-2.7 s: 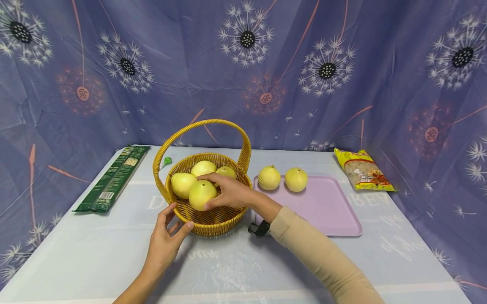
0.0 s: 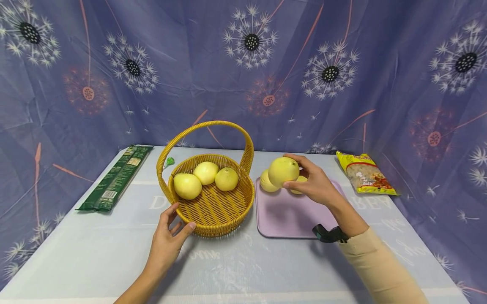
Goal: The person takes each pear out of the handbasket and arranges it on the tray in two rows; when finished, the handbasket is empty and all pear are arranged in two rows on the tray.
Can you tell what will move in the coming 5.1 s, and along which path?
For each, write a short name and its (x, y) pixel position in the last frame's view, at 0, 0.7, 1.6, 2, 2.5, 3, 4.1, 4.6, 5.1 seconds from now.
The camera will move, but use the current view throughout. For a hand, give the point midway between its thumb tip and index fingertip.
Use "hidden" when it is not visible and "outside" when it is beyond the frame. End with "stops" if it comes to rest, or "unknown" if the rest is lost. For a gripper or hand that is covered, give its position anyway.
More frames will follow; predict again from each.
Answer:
yellow pear: (284, 171) (305, 169) (329, 173) (331, 175) (331, 179) stops
right hand: (285, 171) (309, 167) (332, 169) (334, 171) (335, 175) (333, 177) (332, 178) (333, 173) (325, 169)

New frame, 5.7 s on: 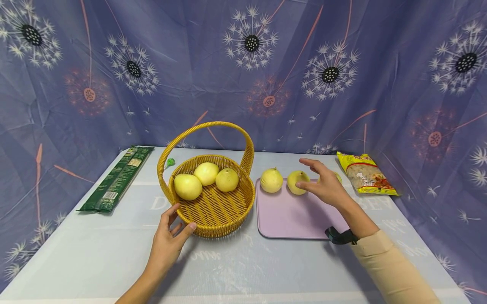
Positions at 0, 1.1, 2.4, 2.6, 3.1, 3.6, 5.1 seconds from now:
yellow pear: (227, 180) (227, 180) (227, 180) (227, 180) (225, 180) (225, 180) (217, 188)
right hand: (300, 172) (259, 177) (224, 176) (221, 176) (219, 175) (219, 176) (214, 188)

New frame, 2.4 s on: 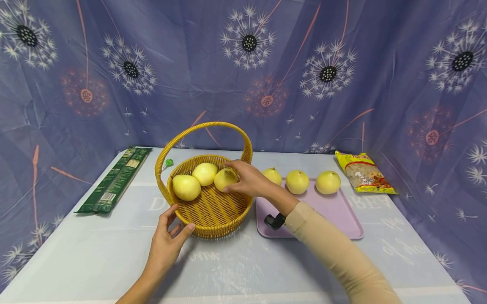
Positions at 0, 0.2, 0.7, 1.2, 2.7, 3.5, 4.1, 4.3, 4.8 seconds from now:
yellow pear: (225, 180) (225, 180) (224, 180) (223, 180) (216, 189) (212, 194) (211, 192) (212, 191) (216, 187)
right hand: (222, 177) (220, 176) (217, 176) (218, 176) (213, 188) (208, 194) (208, 190) (209, 188) (213, 183)

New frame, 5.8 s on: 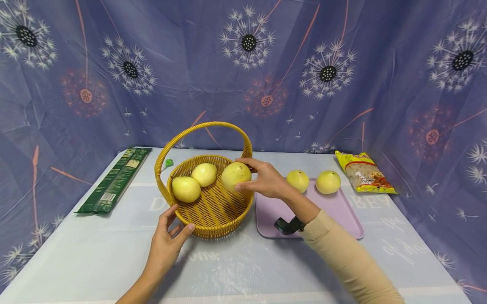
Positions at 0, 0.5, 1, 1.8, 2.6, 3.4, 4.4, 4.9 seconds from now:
yellow pear: (236, 177) (251, 177) (264, 182) (275, 196) (276, 208) (275, 212) stops
right hand: (234, 174) (250, 175) (264, 180) (276, 194) (276, 205) (275, 209) (275, 209) (274, 205)

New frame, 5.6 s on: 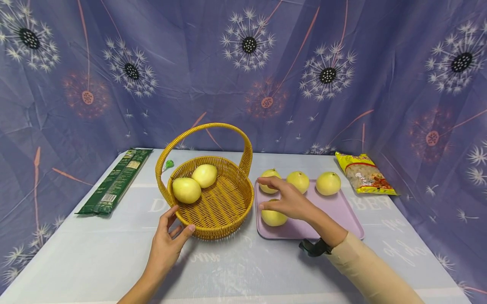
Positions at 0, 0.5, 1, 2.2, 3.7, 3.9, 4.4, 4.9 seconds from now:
right hand: (258, 194) (242, 186) (225, 177) (193, 168) (178, 182) (177, 185) (177, 188) (177, 190)

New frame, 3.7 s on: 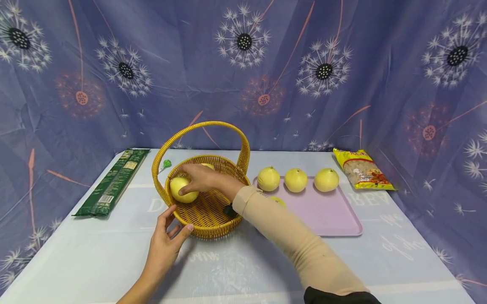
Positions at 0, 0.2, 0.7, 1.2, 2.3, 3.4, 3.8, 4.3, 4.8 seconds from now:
yellow pear: (183, 189) (182, 189) (182, 189) (182, 190) (184, 195) (180, 180) (183, 175) (191, 174) (202, 174)
right hand: (175, 182) (174, 185) (174, 188) (175, 190) (177, 195) (174, 178) (178, 171) (187, 171) (199, 171)

